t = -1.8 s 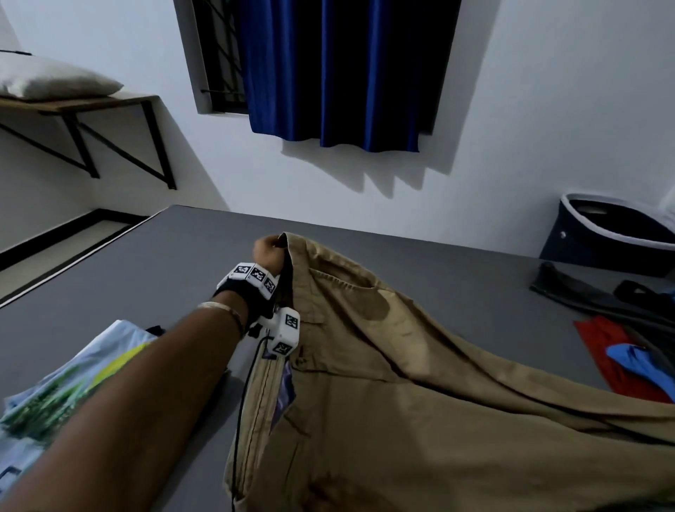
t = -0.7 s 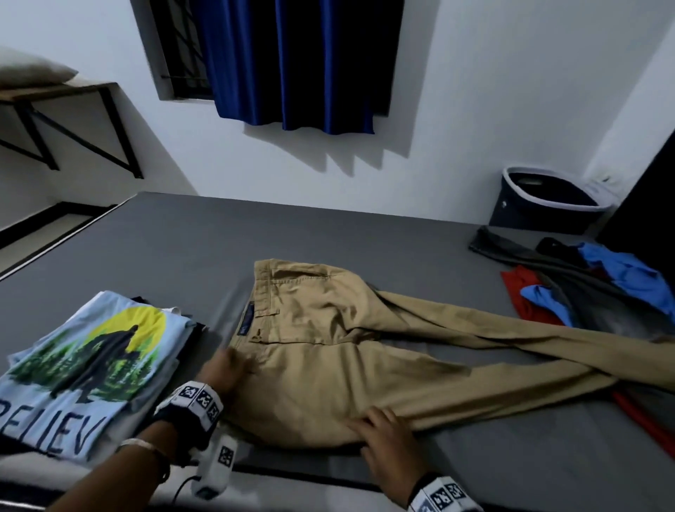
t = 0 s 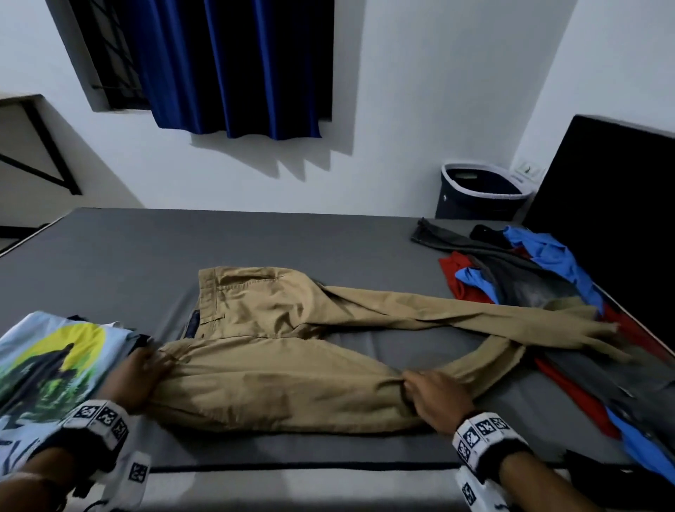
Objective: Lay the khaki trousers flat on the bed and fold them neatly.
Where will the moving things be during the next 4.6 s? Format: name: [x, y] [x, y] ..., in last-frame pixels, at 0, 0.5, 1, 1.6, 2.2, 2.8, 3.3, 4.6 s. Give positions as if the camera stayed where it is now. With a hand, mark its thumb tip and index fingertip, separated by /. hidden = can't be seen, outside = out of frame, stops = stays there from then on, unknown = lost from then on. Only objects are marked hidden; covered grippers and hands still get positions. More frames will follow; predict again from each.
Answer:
khaki trousers: [311, 354] [322, 364] [333, 315] [361, 309] [373, 309] [391, 317] [409, 293] [409, 288]
left hand: [173, 365]/[157, 364] [256, 389]/[261, 384] [312, 302]/[314, 301] [336, 309]/[326, 291] [334, 311]/[326, 292] [392, 301]/[391, 295] [438, 330]/[441, 307] [446, 330]/[439, 308]
right hand: [407, 388]/[408, 390] [503, 378]/[511, 382] [532, 324]/[534, 322] [545, 248]/[556, 255] [555, 257]/[574, 259] [577, 257]/[582, 263] [590, 285]/[622, 280] [554, 292]/[554, 295]

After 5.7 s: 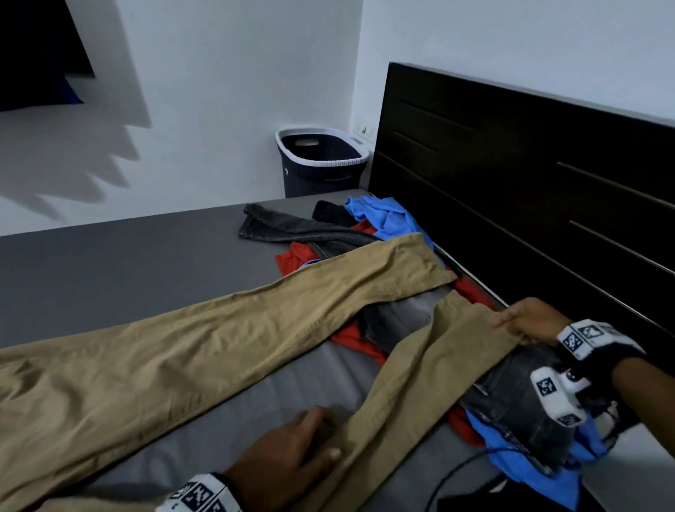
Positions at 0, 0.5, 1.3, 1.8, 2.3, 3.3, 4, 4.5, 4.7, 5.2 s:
khaki trousers: [221, 354] [222, 355] [238, 361] [243, 371] [223, 385] outside outside outside outside [147, 506]
left hand: [347, 449]/[343, 414] [315, 403]/[307, 429] [269, 410]/[256, 436] [234, 402]/[219, 414] [161, 432]/[160, 434] outside outside outside outside outside
right hand: [511, 329]/[499, 330] [540, 343]/[524, 334] [503, 331]/[510, 330] [531, 318]/[541, 334] [481, 338]/[483, 316] outside outside outside outside/[321, 459] [462, 418]/[476, 400]

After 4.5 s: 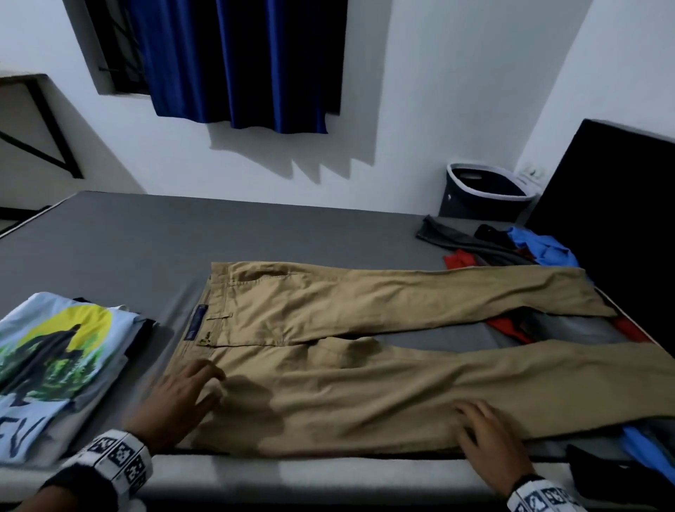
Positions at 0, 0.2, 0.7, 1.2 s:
left hand: [224, 396]/[227, 384] [282, 400]/[281, 356] [219, 417]/[198, 389] unknown
right hand: [456, 429]/[452, 415] [475, 416]/[479, 382] [599, 415]/[616, 409] unknown

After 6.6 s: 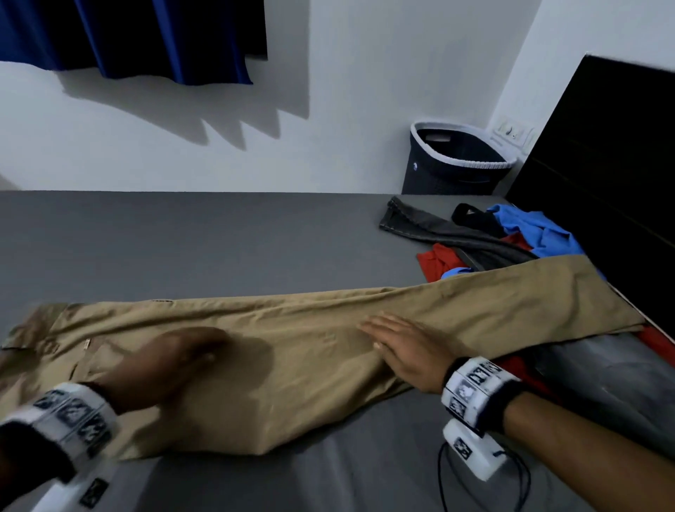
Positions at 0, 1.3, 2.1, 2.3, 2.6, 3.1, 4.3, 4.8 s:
khaki trousers: [306, 354] [355, 336] [361, 334] [365, 330] [372, 330] [371, 328] [354, 335] [358, 332]
left hand: [227, 357]/[239, 337] [273, 369]/[269, 320] [338, 315]/[339, 316] [401, 337]/[413, 314] [407, 359]/[408, 309] [407, 356]/[410, 309] [438, 389]/[404, 365] [436, 394]/[404, 366]
right hand: [372, 341]/[358, 322] [491, 328]/[484, 301] [477, 316]/[470, 311] [434, 332]/[413, 314] [472, 310]/[475, 279] [537, 295]/[548, 283] [476, 329]/[481, 327] [522, 305]/[543, 304]

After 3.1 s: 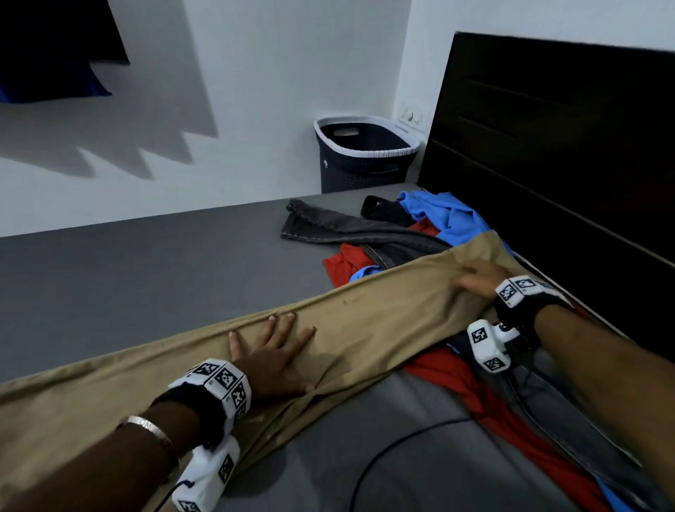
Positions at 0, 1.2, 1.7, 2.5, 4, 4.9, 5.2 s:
khaki trousers: [274, 359] [243, 378] [249, 371] [252, 357] [153, 414] [155, 423] [124, 437]
left hand: [314, 386]/[314, 326] [346, 422]/[317, 394] [347, 428]/[317, 395] [347, 364]/[341, 358] [175, 371]/[186, 387] [183, 388]/[195, 398] [163, 400]/[175, 398]
right hand: [447, 282]/[458, 265] [382, 338]/[389, 332] [426, 299]/[449, 292] [512, 265]/[510, 262] [371, 384]/[371, 329] [399, 367]/[376, 337] [379, 341]/[385, 324]

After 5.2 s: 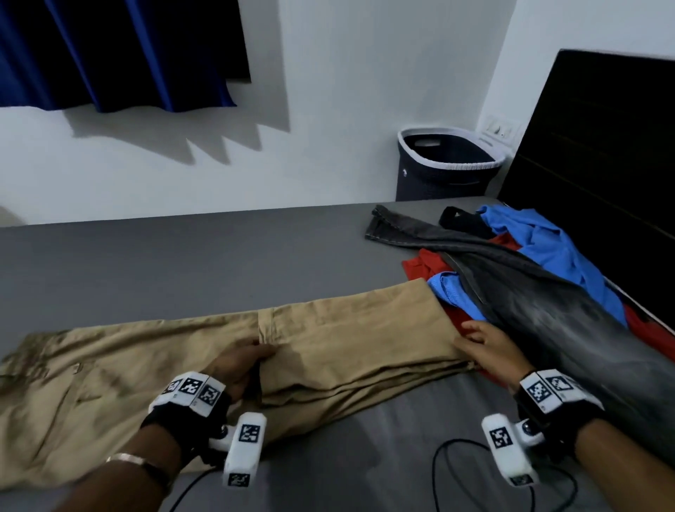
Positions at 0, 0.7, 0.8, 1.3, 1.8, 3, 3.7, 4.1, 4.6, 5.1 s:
khaki trousers: [248, 375] [228, 372] [232, 373] [222, 368] [134, 385] [165, 403] [155, 407] [150, 405] [165, 397] [164, 408]
left hand: [276, 353]/[283, 354] [297, 346]/[283, 315] [304, 361]/[292, 325] [281, 334]/[276, 334] [152, 299]/[212, 331] [174, 385]/[173, 367] [216, 401]/[214, 359] [215, 377]/[220, 341] [239, 385]/[235, 330] [168, 443]/[178, 380]
right hand: [453, 340]/[459, 326] [449, 344]/[452, 342] [447, 346]/[451, 348] [430, 297]/[431, 297] [128, 375]/[156, 326] [301, 409]/[313, 388] [261, 416]/[290, 361] [252, 387]/[268, 358] [256, 367]/[272, 322] [294, 400]/[307, 384]

